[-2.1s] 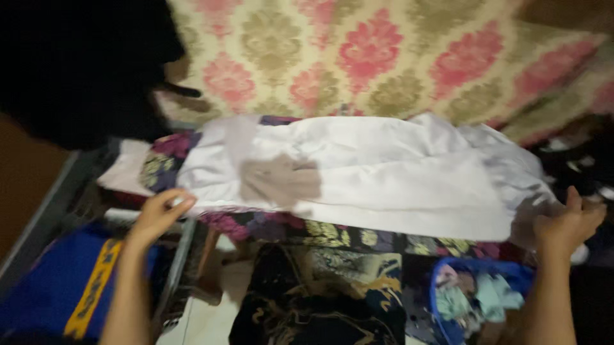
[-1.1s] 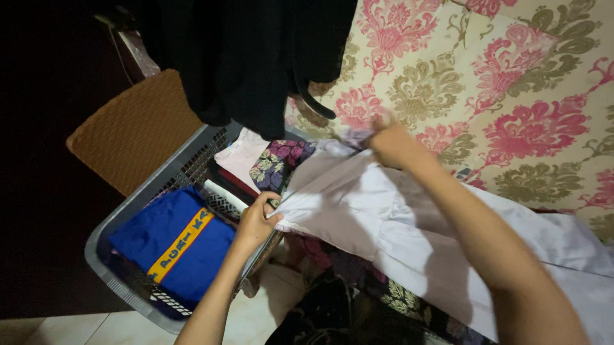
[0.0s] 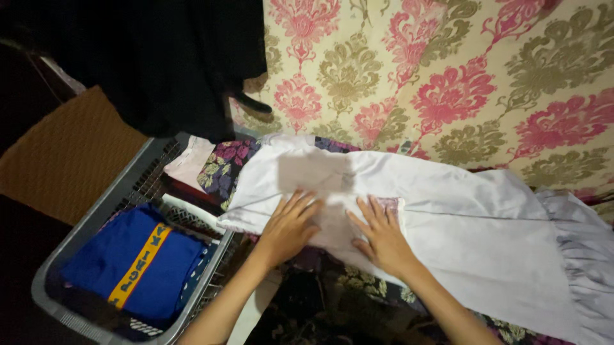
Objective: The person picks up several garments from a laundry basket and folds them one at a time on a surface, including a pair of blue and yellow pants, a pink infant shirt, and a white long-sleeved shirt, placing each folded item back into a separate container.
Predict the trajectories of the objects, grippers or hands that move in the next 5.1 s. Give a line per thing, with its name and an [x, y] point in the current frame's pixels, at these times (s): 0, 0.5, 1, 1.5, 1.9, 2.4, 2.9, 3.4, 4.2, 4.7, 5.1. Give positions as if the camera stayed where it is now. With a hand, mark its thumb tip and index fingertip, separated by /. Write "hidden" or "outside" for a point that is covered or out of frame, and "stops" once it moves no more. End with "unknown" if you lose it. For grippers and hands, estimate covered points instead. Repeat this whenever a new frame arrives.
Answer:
white long-sleeved garment with purple lace: [432, 216] [414, 223] [414, 224] [419, 231] [417, 245] [398, 235] [404, 242] [424, 240] [412, 241] [419, 244] [420, 246]
left hand: [311, 225]/[311, 207] [292, 146]/[278, 133] [277, 124]/[278, 110] [259, 140]/[260, 120] [269, 207]/[282, 188] [442, 280]/[455, 249] [440, 267]/[453, 259] [453, 258]/[450, 244] [459, 245]/[462, 210] [458, 245]/[460, 211] [455, 247]/[455, 211]
right hand: [356, 241]/[349, 209] [384, 174]/[388, 153] [409, 180]/[412, 172] [507, 214]/[520, 203] [518, 286]/[512, 257] [510, 205]/[523, 190] outside outside [585, 237]/[580, 254] [605, 243]/[574, 239] outside

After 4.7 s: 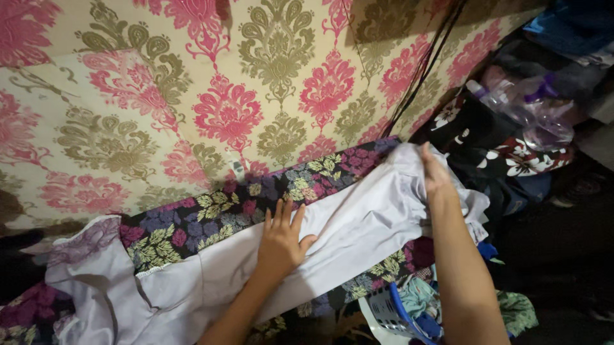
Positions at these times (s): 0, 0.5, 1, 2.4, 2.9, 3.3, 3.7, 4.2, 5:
white long-sleeved garment with purple lace: [297, 247] [294, 253] [286, 254] [282, 238] [271, 249] [270, 257] [305, 252] [309, 244] [281, 256]
left hand: [316, 237]/[300, 205] [313, 241]/[297, 208] [323, 267]/[323, 249] [52, 291]/[61, 285] [76, 292]/[78, 294] [91, 290]/[95, 289] [92, 289]/[92, 289] [91, 306]/[90, 304] outside/[133, 344]
right hand: [417, 147]/[401, 155] [466, 150]/[487, 132] [408, 219]/[405, 210] [102, 266]/[80, 279] [127, 290]/[118, 285] outside [216, 265]/[194, 251] [258, 237]/[240, 222] [148, 341]/[118, 310]

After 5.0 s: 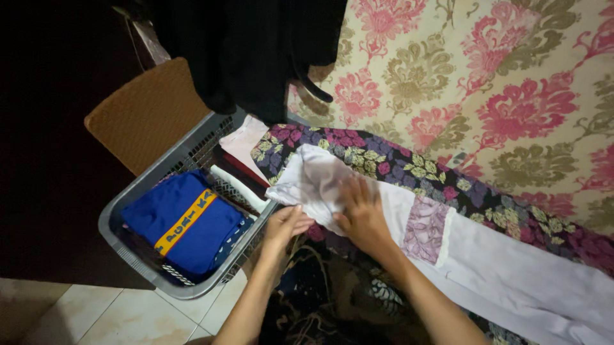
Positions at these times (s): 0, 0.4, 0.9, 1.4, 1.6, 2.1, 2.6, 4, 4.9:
white long-sleeved garment with purple lace: [470, 259] [475, 265] [437, 241] [443, 236] [438, 226] [523, 285] [499, 275] [596, 323] [588, 322]
left hand: [299, 207]/[305, 208] [332, 198]/[344, 200] [304, 155]/[306, 147] [333, 139]/[321, 119] [404, 168]/[393, 151] [527, 339]/[537, 289] [464, 231]/[463, 202] [603, 285]/outside [591, 306]/[610, 299]
right hand: [335, 216]/[342, 182] [347, 209]/[350, 187] [452, 251]/[473, 233] [372, 227]/[380, 196] [452, 216]/[449, 191] outside outside outside/[582, 264] [607, 304]/outside

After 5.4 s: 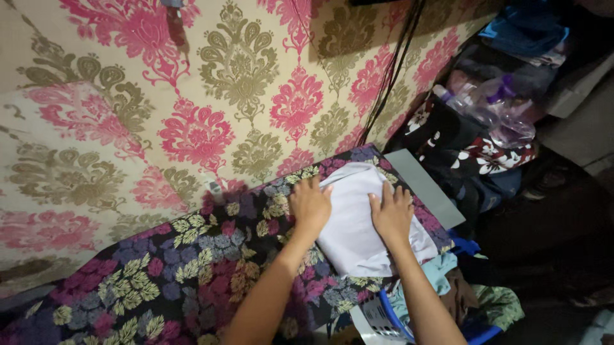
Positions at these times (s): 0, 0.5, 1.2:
white long-sleeved garment with purple lace: [357, 220] [301, 234] [164, 330]
left hand: [333, 190]/[318, 180] [264, 234]/[247, 225] outside
right hand: [371, 197]/[384, 183] [303, 206]/[316, 185] [136, 291]/[141, 266]

